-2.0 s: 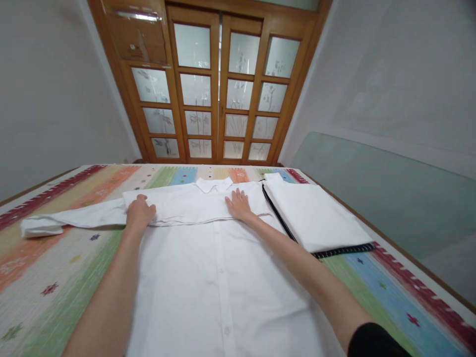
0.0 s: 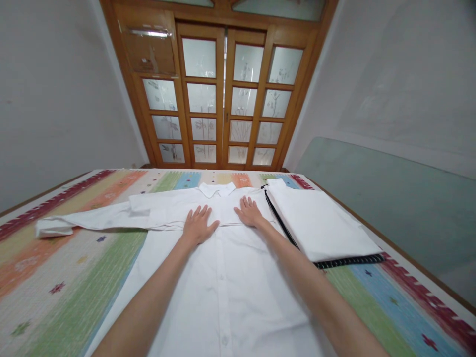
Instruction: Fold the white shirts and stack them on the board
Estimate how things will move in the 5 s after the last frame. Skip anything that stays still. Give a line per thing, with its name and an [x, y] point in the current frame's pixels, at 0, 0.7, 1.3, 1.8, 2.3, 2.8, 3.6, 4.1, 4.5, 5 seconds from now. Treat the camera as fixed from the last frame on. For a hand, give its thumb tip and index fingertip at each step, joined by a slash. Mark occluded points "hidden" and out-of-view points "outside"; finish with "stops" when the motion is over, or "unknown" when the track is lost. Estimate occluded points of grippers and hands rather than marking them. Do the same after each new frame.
left hand: [217, 221]/[210, 209] [197, 215]/[192, 206] [184, 212]/[180, 207] [129, 210]/[103, 201] [124, 206]/[129, 203] [136, 195]/[131, 192] [165, 208]/[161, 198] [170, 216]/[179, 210] [184, 214]/[184, 212] [184, 218]/[190, 209]

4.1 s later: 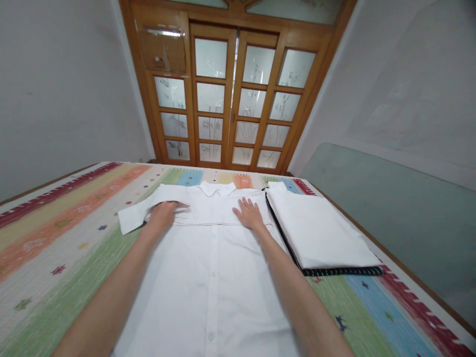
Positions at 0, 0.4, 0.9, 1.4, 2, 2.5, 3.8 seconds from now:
left hand: [169, 211]/[178, 206] [183, 210]/[183, 209] [182, 214]/[189, 205] [183, 212]/[186, 199] [185, 214]/[191, 205] [187, 214]/[194, 207] [148, 219]/[153, 204]
right hand: [234, 209]/[239, 201] [234, 209]/[239, 201] [186, 204]/[189, 189] [211, 188]/[207, 185] [233, 196]/[240, 188] unknown

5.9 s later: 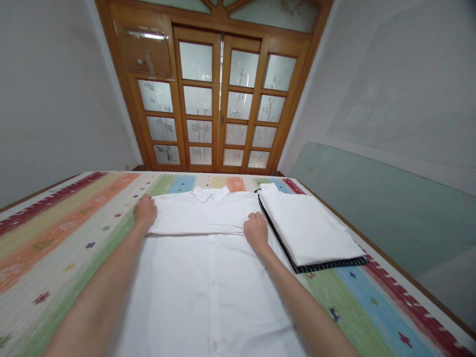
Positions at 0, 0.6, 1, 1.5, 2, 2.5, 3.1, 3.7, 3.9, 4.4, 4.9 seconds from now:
white button-up shirt: [213, 276] [211, 281] [211, 280] [211, 278] [210, 280] [212, 279] [199, 283] stops
left hand: [152, 200]/[152, 198] [165, 214]/[163, 210] [171, 222]/[170, 217] [174, 232]/[176, 219] [173, 231]/[175, 225] [154, 230]/[160, 221] [141, 234]/[149, 224] [146, 229]/[147, 225] [145, 230]/[150, 219] [161, 237]/[168, 221] [162, 234]/[164, 230]
right hand: [250, 221]/[249, 220] [247, 219]/[250, 214] [250, 214]/[253, 208] [249, 215]/[251, 212] [250, 214]/[251, 209] [252, 218]/[250, 211] [245, 214]/[245, 204] [245, 230]/[237, 210] [248, 226]/[239, 208] [249, 219]/[239, 207] [252, 220]/[244, 207]

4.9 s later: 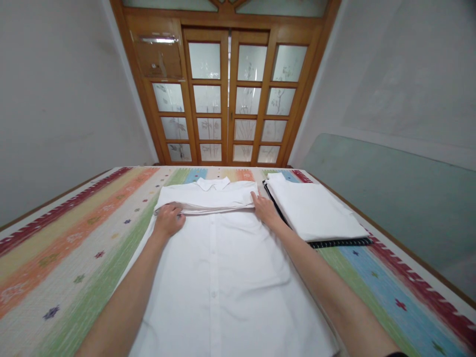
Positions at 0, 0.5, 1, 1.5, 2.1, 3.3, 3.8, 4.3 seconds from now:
left hand: [182, 215]/[183, 212] [180, 214]/[177, 215] [180, 213]/[173, 217] [181, 212]/[175, 214] [184, 213]/[175, 216] [185, 213]/[184, 217] stops
right hand: [259, 205]/[252, 194] [263, 205]/[258, 193] [260, 205]/[259, 194] [264, 204]/[256, 194] [263, 205]/[259, 197] [254, 185]/[253, 187] [254, 186]/[252, 185] [254, 184]/[252, 183]

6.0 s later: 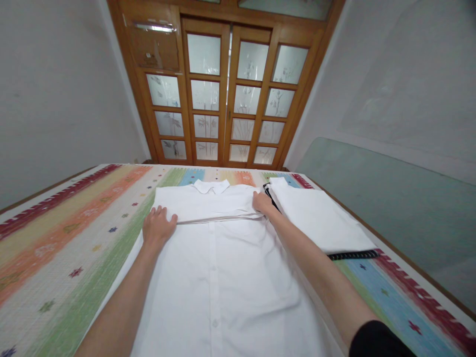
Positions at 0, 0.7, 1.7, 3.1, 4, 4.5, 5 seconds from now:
left hand: [173, 215]/[166, 210] [173, 215]/[161, 210] [173, 216]/[160, 210] [177, 200]/[179, 193] [183, 211]/[180, 202] [185, 209]/[183, 201] [191, 211]/[188, 204]
right hand: [256, 200]/[255, 196] [236, 209]/[243, 201] [243, 208]/[251, 200] [245, 200]/[254, 194] [242, 205]/[243, 197] [245, 201]/[243, 195] [241, 213]/[240, 205]

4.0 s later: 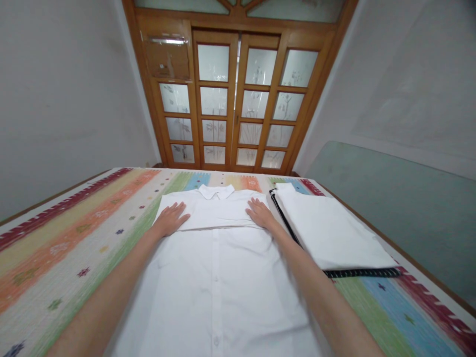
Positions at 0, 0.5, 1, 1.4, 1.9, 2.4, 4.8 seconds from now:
white button-up shirt: [216, 272] [223, 269] [220, 268] [220, 273] [221, 278] [222, 278] [227, 275]
left hand: [188, 216]/[185, 206] [190, 214]/[187, 205] [195, 216]/[193, 208] [192, 255]/[193, 236] [184, 265]/[185, 244] [182, 264]/[184, 244] [159, 229]/[155, 232]
right hand: [247, 210]/[248, 202] [249, 207]/[249, 200] [245, 220]/[245, 211] [264, 260]/[264, 240] [294, 306]/[293, 270] [320, 311]/[315, 320] [277, 221]/[273, 216]

